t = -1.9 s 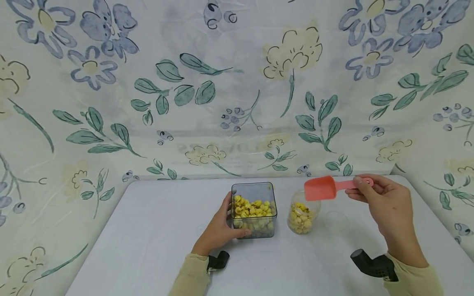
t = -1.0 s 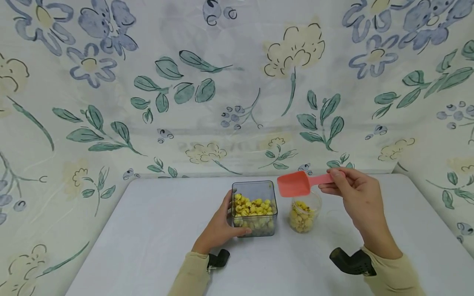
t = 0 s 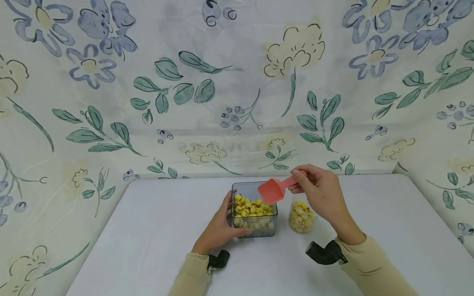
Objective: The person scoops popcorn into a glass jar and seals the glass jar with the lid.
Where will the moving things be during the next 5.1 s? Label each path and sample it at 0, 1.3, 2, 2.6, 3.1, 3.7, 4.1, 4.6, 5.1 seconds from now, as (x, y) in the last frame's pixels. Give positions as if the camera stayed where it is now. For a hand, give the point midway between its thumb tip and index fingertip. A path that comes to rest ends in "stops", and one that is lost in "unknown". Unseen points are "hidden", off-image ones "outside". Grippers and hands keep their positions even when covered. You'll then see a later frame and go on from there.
pink plastic scoop: (276, 188) (263, 196) (261, 202) stops
right hand: (278, 173) (248, 186) (248, 189) (250, 191) (250, 196) (251, 189) (252, 190) (255, 193) (257, 191)

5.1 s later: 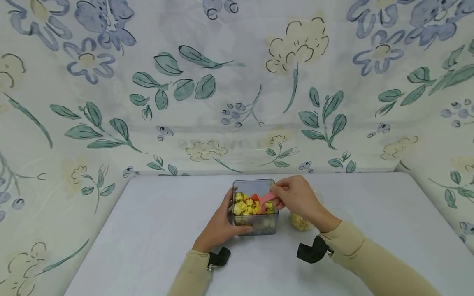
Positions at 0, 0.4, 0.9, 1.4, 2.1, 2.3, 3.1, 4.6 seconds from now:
pink plastic scoop: (261, 201) (259, 201) (258, 201) (257, 197) (256, 195) (256, 193) (259, 192) (267, 192)
right hand: (258, 189) (255, 189) (256, 187) (258, 180) (258, 176) (260, 174) (264, 173) (276, 175)

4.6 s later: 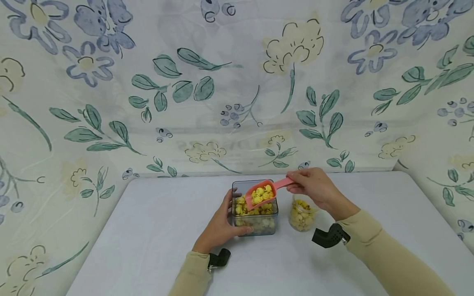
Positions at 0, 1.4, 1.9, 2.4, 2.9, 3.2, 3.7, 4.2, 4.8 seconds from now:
pink plastic scoop: (266, 192) (278, 188) (288, 188) (302, 190) (313, 192) (317, 191) (324, 191) stops
right hand: (275, 174) (289, 171) (300, 172) (315, 175) (326, 178) (331, 177) (338, 177) stops

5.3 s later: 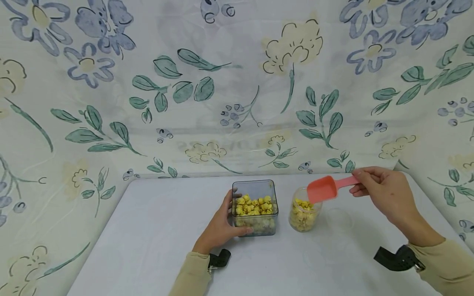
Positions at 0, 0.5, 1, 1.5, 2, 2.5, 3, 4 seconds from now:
pink plastic scoop: (328, 187) (323, 183) (305, 182) (290, 183) (278, 186) (272, 189) (265, 190) hidden
right hand: (340, 172) (338, 169) (320, 167) (301, 168) (285, 171) (272, 177) (254, 182) (244, 191)

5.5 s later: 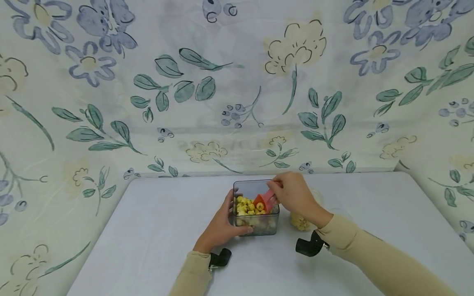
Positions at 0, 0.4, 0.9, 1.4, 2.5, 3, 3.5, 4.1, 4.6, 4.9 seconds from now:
pink plastic scoop: (265, 201) (261, 201) (259, 199) (255, 200) (255, 198) (253, 194) (255, 192) (257, 190) (261, 189) (264, 188)
right hand: (254, 186) (250, 188) (251, 186) (249, 184) (255, 179) (256, 173) (260, 172) (264, 172) (269, 171) (273, 172)

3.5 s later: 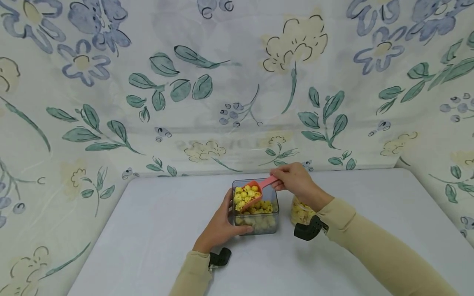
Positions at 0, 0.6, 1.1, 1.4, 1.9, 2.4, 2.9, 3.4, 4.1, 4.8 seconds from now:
pink plastic scoop: (254, 192) (256, 190) (260, 189) (263, 188) (267, 188) (270, 187) (275, 186) (284, 185) (299, 187) (313, 188)
right hand: (259, 172) (263, 171) (269, 171) (272, 171) (277, 171) (280, 171) (286, 171) (296, 171) (311, 174) (324, 175)

